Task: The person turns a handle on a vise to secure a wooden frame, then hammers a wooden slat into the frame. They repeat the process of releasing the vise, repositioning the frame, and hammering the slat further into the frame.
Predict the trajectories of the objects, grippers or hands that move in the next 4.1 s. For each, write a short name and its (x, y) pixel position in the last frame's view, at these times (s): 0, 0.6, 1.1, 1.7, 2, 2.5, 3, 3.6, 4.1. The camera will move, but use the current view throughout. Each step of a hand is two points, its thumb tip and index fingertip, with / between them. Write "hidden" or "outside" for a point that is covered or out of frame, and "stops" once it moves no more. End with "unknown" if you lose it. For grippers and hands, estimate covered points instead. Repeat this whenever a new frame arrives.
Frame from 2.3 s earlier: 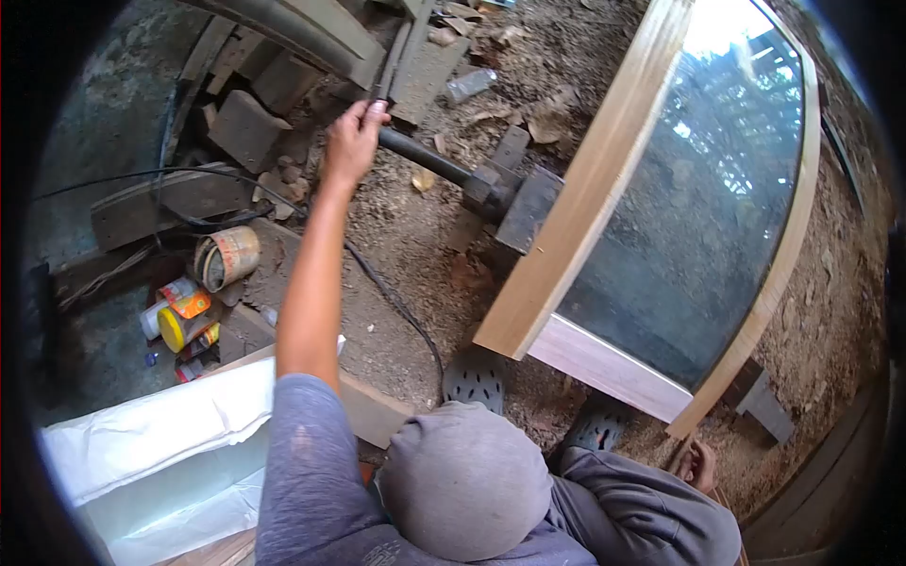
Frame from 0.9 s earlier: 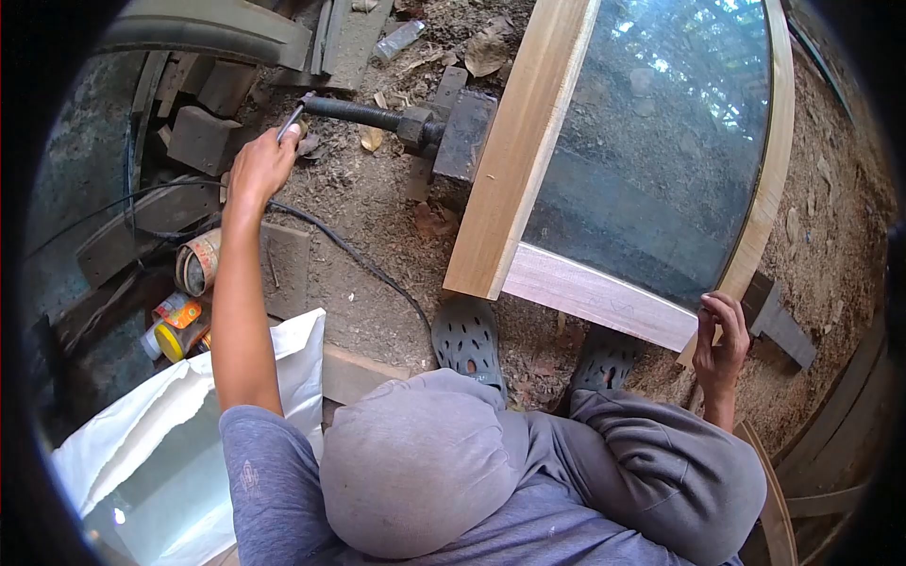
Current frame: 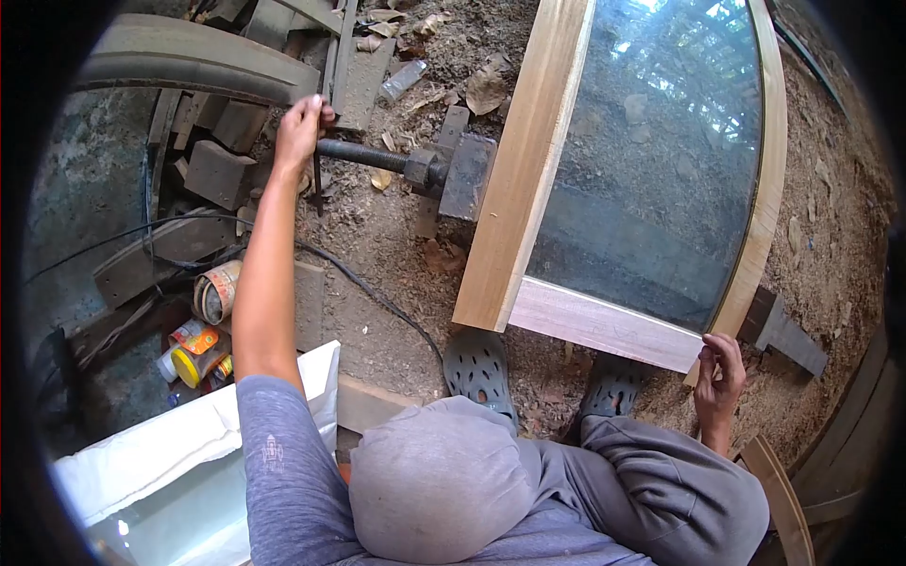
metal vise screw handle: (317, 158) (297, 79) (294, 159) (309, 146) (298, 155) (300, 133) (320, 174) stops
left hand: (318, 97)/(329, 100) (273, 60)/(296, 65) (239, 171)/(252, 159) (288, 160)/(275, 186) (301, 173)/(293, 169) (299, 147)/(303, 154) (283, 178)/(279, 149) (667, 386)/(654, 370) (687, 367)/(681, 359)
right hand: (707, 347)/(708, 337) (708, 356)/(709, 346) (720, 342)/(720, 331) (690, 366)/(692, 354) (736, 374)/(742, 363) (712, 411)/(723, 405) (709, 409)/(722, 405) (713, 428)/(717, 416) (707, 418)/(716, 406)

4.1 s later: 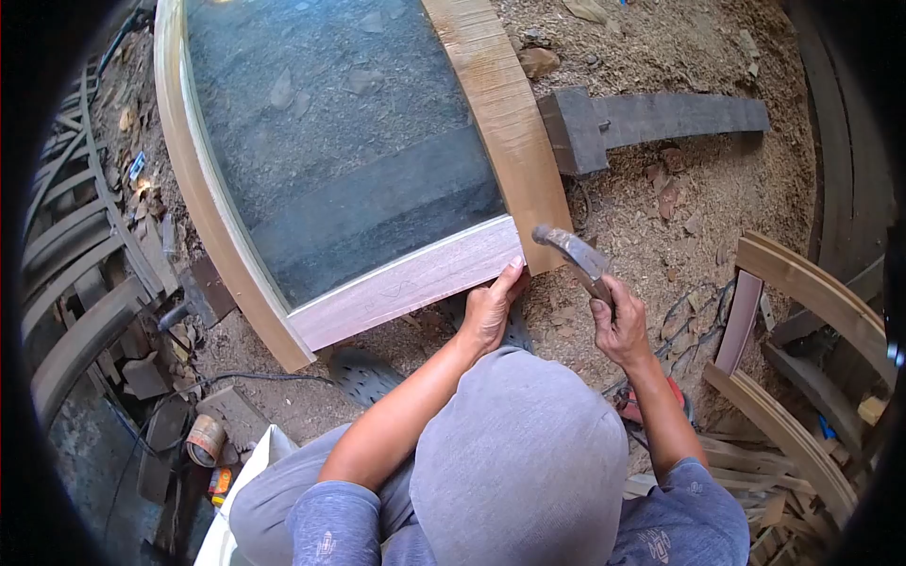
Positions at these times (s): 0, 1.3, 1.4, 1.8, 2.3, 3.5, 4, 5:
claw hammer with wooden handle: (583, 263) (566, 281) (567, 274) (547, 261) (540, 264) (591, 274) (472, 292) (241, 406)
left hand: (513, 261)/(519, 249) (497, 256)/(517, 260) (493, 254)/(512, 257) (495, 257)/(515, 262) (494, 258)/(516, 262) (413, 379)/(409, 361) (311, 338)/(276, 332) (276, 341)/(293, 317)
right hand: (593, 298)/(598, 274) (596, 300)/(598, 281) (597, 296)/(599, 277) (587, 280)/(590, 264) (578, 274)/(584, 261) (615, 294)/(611, 293) (584, 279)/(582, 262) (358, 320)/(333, 311)

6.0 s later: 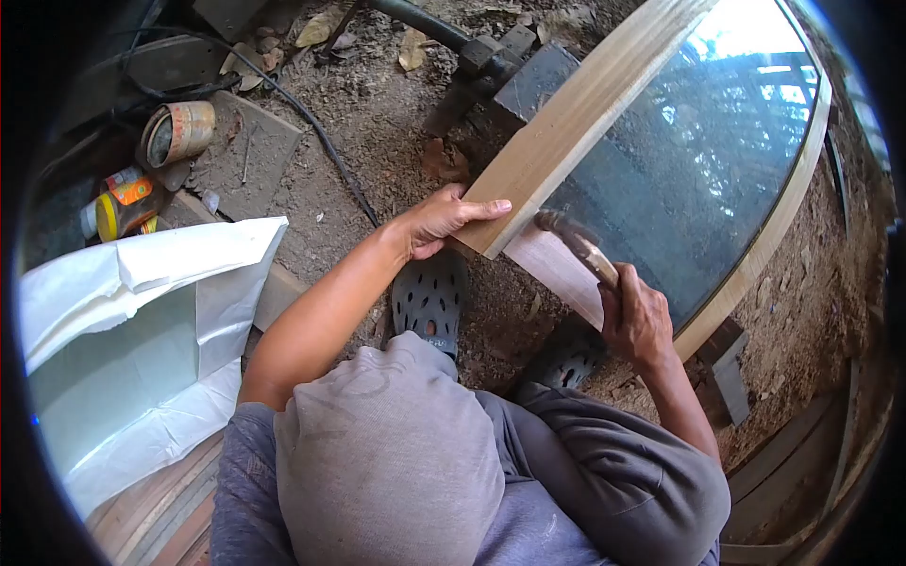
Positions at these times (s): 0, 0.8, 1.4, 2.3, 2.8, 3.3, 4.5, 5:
metal vise screw handle: (341, 28) (341, 28) (341, 28) (341, 28) (341, 28) (341, 28) outside outside
claw hammer with wooden handle: (585, 252) (617, 217) (629, 200) (664, 247) (729, 403) (676, 435) (659, 400) (659, 400)
left hand: (511, 205)/(503, 201) (519, 239)/(505, 188) (518, 237)/(505, 189) (521, 199)/(505, 203) (521, 197)/(507, 204) (497, 186)/(491, 189) outside outside
right hand: (608, 291)/(616, 273) (637, 249)/(626, 275) (646, 236)/(636, 260) (675, 282)/(656, 293) (710, 422)/(701, 406) (669, 445)/(655, 438) (658, 410)/(673, 410) (674, 410)/(695, 406)

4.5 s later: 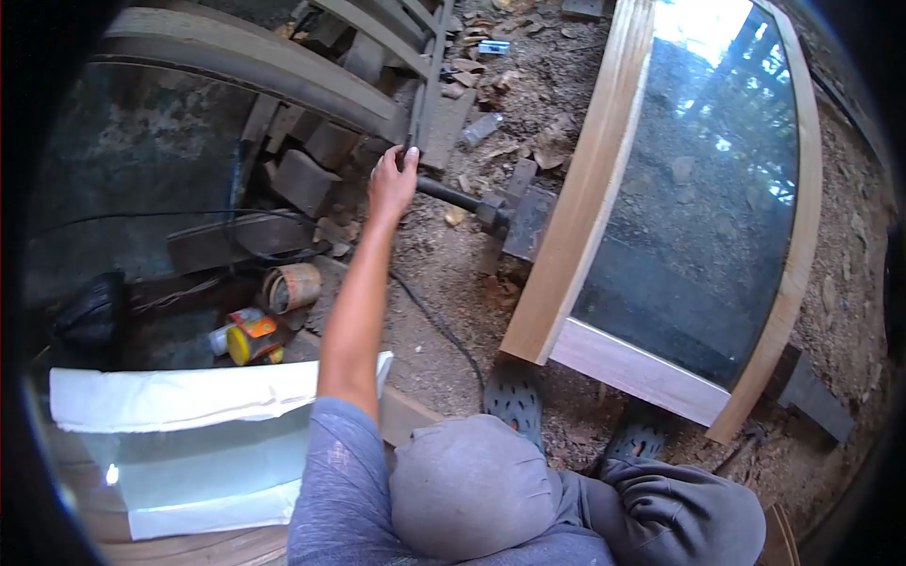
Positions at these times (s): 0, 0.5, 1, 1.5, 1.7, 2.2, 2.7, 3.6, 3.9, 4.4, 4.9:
metal vise screw handle: (405, 153) (424, 108) (354, 152) (377, 162) (386, 167) (381, 190) (395, 206) (423, 143) (423, 148) (434, 104) (406, 125)
left hand: (412, 149)/(401, 149) (432, 91)/(434, 104) (312, 155)/(357, 154) (362, 119)/(376, 125) (383, 143)/(359, 148) (371, 195)/(356, 207) (391, 213)/(389, 221) (436, 107)/(443, 120) (436, 116)/(441, 127) (432, 74)/(447, 107) (405, 81)/(418, 93)
right hand: (739, 460)/(756, 456) (743, 457)/(764, 447) (633, 272)/(615, 227) (489, 172)/(502, 163) (491, 172)/(505, 164) (493, 170)/(508, 160) (493, 168)/(502, 153) (487, 166)/(496, 147) (487, 166)/(495, 146) (491, 171)/(506, 148) (503, 162)/(514, 141)

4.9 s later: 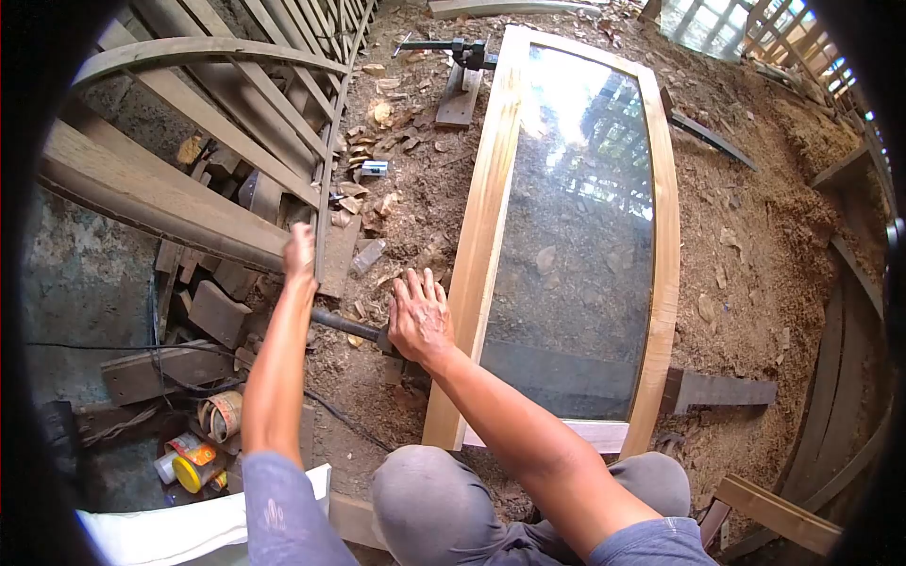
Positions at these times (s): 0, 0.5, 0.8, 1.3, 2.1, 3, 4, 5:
metal vise screw handle: (306, 262) (284, 328) (294, 328) (305, 332) (334, 250) (286, 327) (280, 314) (280, 314)
left hand: (303, 222)/(314, 231) (262, 332)/(268, 320) (302, 324)/(281, 342) (306, 335)/(306, 337) (349, 231)/(341, 237) (247, 327)/(269, 321) (388, 551)/(362, 474) outside
right hand: (395, 302)/(401, 280) (395, 305)/(402, 278) (395, 303)/(400, 280) (393, 301)/(398, 279) (393, 303)/(399, 279) (394, 303)/(400, 284) (717, 513)/(719, 475) outside

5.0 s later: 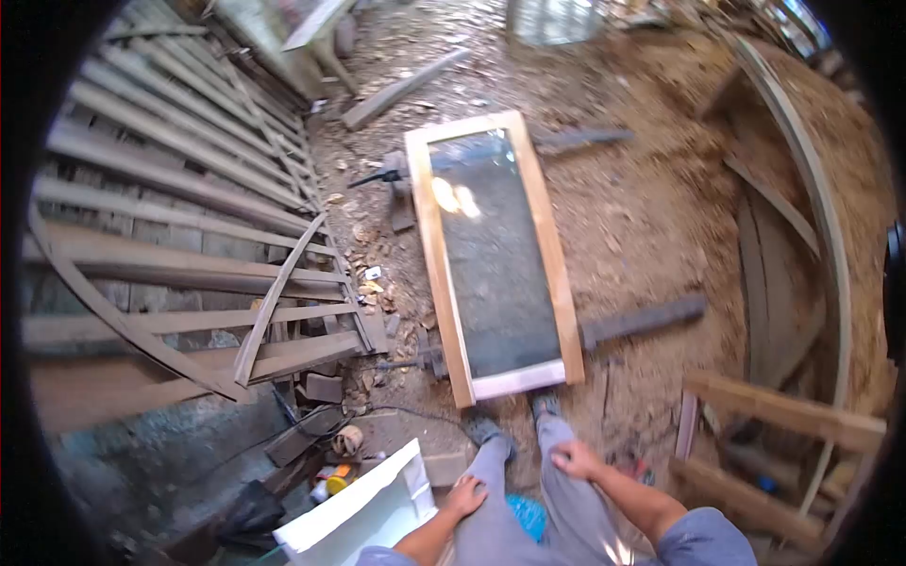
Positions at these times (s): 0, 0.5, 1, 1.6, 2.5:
claw hammer with wooden handle: (607, 382) (613, 375) (627, 389) (740, 382) (654, 38)
left hand: (488, 492)/(483, 478) (521, 507)/(496, 488) (536, 482)/(510, 467) (531, 450)/(522, 457) (525, 139)/(518, 148)
right hand: (554, 459)/(553, 448) (606, 396)/(611, 395) (621, 402)/(628, 401) (739, 397)/(739, 396) (670, 49)/(675, 55)

